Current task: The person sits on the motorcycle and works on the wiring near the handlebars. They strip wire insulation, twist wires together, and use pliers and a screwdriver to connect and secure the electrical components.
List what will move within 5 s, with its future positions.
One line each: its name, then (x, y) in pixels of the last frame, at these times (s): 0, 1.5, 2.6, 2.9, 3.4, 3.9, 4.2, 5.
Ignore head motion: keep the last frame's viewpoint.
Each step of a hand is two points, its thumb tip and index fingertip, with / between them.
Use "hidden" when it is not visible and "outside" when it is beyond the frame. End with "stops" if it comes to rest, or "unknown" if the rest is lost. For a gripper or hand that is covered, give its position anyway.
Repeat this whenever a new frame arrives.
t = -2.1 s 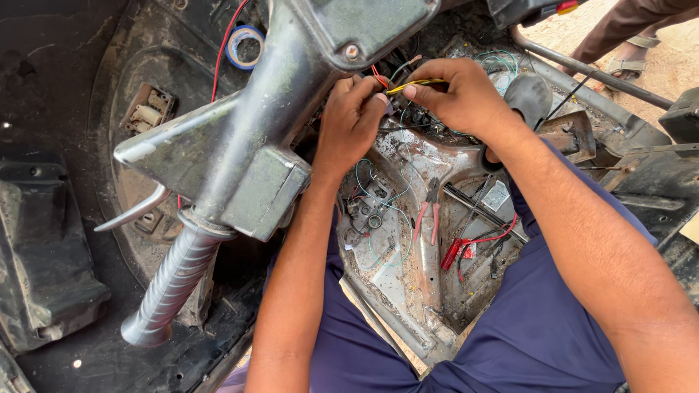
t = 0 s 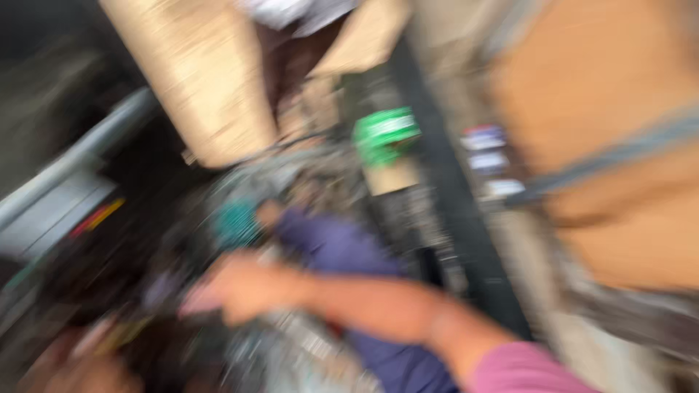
pink-handled pliers: (200, 297) (123, 322) (154, 304) (153, 316) (149, 316) (143, 306) (150, 296) (130, 332)
bundle of coloured harness wires: hidden (52, 343) (72, 319) (75, 315) (71, 324) (62, 324) (72, 319) (71, 307)
left hand: (111, 329)/(101, 325) (97, 330)/(82, 363) (77, 329)/(95, 317) (85, 324)/(94, 307) (76, 334)/(70, 339) (62, 338)/(34, 326) (70, 325)/(55, 317) (73, 314)/(57, 311)
right hand: (226, 315)/(181, 310) (176, 312)/(132, 324) (208, 314)/(170, 306) (208, 322)/(166, 310) (200, 307)/(163, 309) (199, 294)/(157, 300) (209, 295)/(162, 291) (175, 357)/(142, 345)

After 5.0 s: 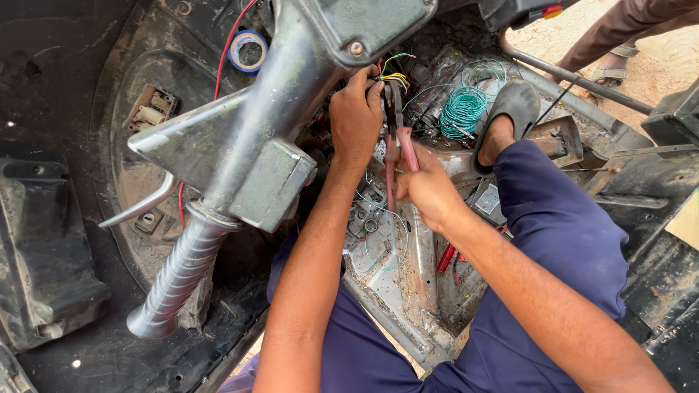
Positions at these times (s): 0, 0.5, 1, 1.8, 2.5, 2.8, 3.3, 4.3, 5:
pink-handled pliers: (398, 135) (396, 135) (390, 123) (383, 127) (389, 125) (390, 125) (394, 125) (392, 131) (402, 135)
left hand: (380, 82)/(375, 69) (375, 86)/(372, 74) (374, 90)/(371, 78) (374, 93)/(372, 84) (375, 94)/(396, 86) (373, 99)/(394, 91) (376, 95)/(389, 93) (378, 100)/(389, 101) (376, 108)/(389, 109)
right hand: (401, 185)/(388, 151) (403, 187)/(389, 153) (393, 173)/(382, 142) (370, 165)/(367, 168) (386, 171)/(384, 163) (394, 168)/(378, 152) (402, 169)/(381, 135) (396, 180)/(382, 143) (427, 166)/(393, 156)

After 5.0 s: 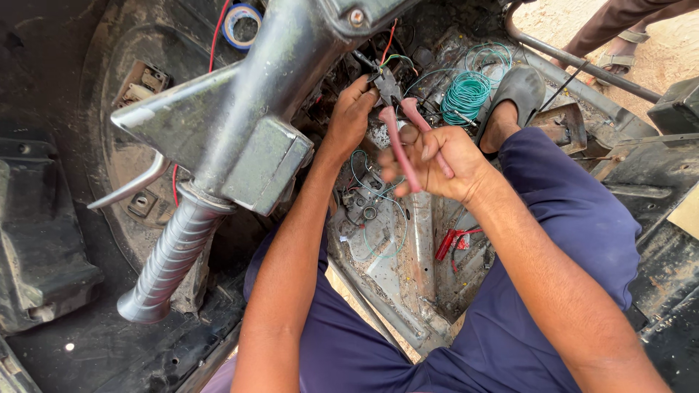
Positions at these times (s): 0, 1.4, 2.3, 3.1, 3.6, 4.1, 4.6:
pink-handled pliers: (400, 114) (415, 224) (395, 244) stops
bundle of coloured harness wires: (382, 66) (390, 41) (380, 66) (389, 82) (384, 88) (386, 95) (387, 99)
left hand: (375, 89)/(388, 90) (379, 47)/(382, 37) (371, 66)/(384, 61) (378, 73)/(386, 67) (375, 84)/(385, 78) (378, 78)/(396, 80) (380, 82)/(393, 94)
right hand: (426, 149)/(392, 139) (396, 230)/(397, 235) (405, 82)/(396, 85) (421, 111)/(430, 92) (394, 83)/(389, 80) (393, 101)/(390, 100) (391, 111)/(390, 107)

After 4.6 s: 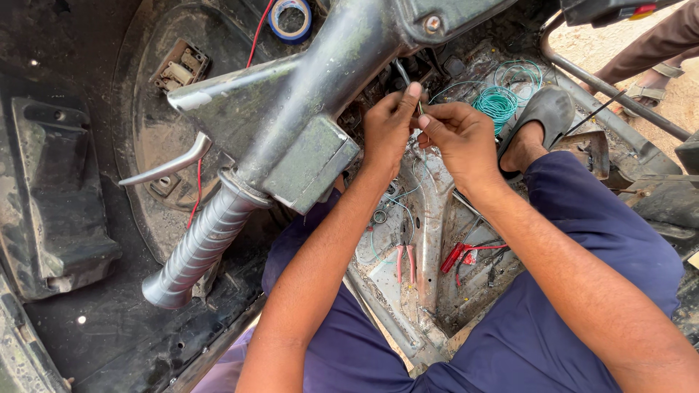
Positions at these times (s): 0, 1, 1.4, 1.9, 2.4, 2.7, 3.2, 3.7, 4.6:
pink-handled pliers: (405, 251) (405, 251) (405, 251) (405, 251) (405, 251) (407, 240) (408, 228) (468, 174) (465, 89)
bundle of coloured harness wires: (419, 106) (409, 113) (419, 95) (427, 91) (414, 97) (412, 81) (416, 70) (420, 60) (419, 64)
left hand: (414, 87)/(425, 101) (414, 107)/(413, 103) (400, 100)/(391, 98) (422, 89)/(410, 80) (416, 94)/(417, 92) (413, 87)/(404, 81) (411, 89)/(406, 99) (419, 63)/(426, 70) (421, 71)/(424, 71)
right hand: (423, 118)/(422, 114) (415, 129)/(420, 124) (438, 104)/(441, 102) (448, 97)/(436, 106) (414, 168)/(415, 175) (404, 225)/(413, 227) (390, 231)/(406, 228) (463, 203)/(457, 176) (464, 140)/(462, 86)

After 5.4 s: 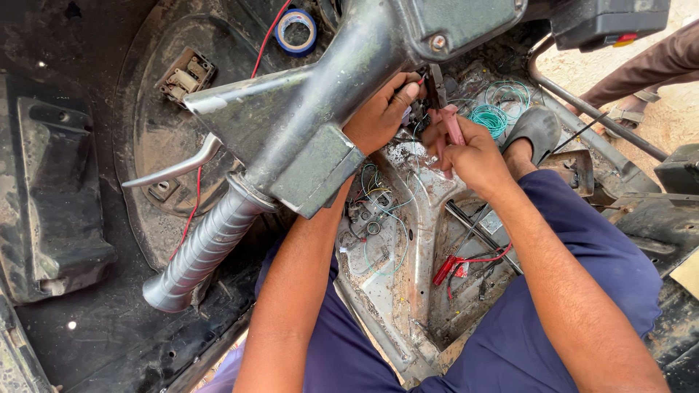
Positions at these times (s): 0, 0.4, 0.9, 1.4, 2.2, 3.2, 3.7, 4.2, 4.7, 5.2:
pink-handled pliers: (443, 114) (445, 113) (436, 119) (431, 123) (441, 195) (405, 252) (396, 258) stops
bundle of coloured harness wires: (421, 82) (421, 86) (423, 84) (421, 86) (411, 98) (392, 117) (392, 119) (392, 121) (407, 118) (414, 125)
black electrical tape roll: (372, 228) (372, 228) (372, 228) (372, 228) (372, 228) (372, 228) (374, 225) (391, 188) (428, 113) (439, 119)
left hand: (413, 91)/(418, 86) (417, 91)/(420, 90) (414, 89)/(419, 85) (413, 92)/(417, 97) (409, 102)/(402, 104) (385, 118)/(396, 118) (367, 132)/(379, 139) (386, 116)/(401, 134) (404, 119)/(417, 111) (452, 139)/(431, 104)
right hand: (445, 154)/(430, 135) (449, 153)/(439, 141) (434, 166)/(423, 147) (419, 165)/(421, 161) (445, 235)/(443, 231) (389, 266)/(419, 245) (370, 222)/(368, 216) (427, 144)/(428, 147) (448, 132)/(432, 126) (462, 129)/(441, 116)

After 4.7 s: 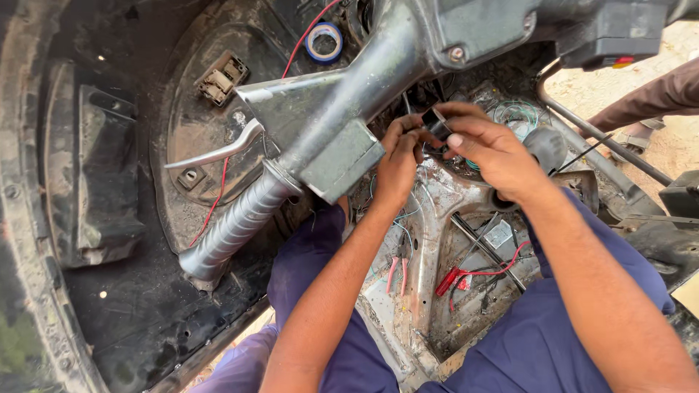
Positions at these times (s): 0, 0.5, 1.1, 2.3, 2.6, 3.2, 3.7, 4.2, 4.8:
bundle of coloured harness wires: (416, 128) (422, 134) (428, 127) (426, 133) (421, 133) (421, 133) (418, 139) (431, 105) (402, 127)
black electrical tape roll: (436, 123) (445, 129) (441, 122) (452, 117) (446, 120) (446, 120) (439, 139) (461, 108) (445, 103)
left hand: (413, 128)/(426, 122) (457, 149)/(439, 115) (440, 143)/(432, 130) (437, 138)/(429, 124) (434, 135)/(425, 128) (434, 138)/(425, 124) (412, 150)/(416, 147) (441, 91)/(422, 78) (398, 125)/(404, 125)
right hand: (454, 141)/(439, 136) (468, 140)/(448, 127) (453, 135)/(445, 131) (450, 138)/(451, 128) (445, 141)/(446, 130) (443, 138)/(456, 104) (429, 152)/(439, 119) (458, 117)/(471, 98) (440, 110)/(444, 101)

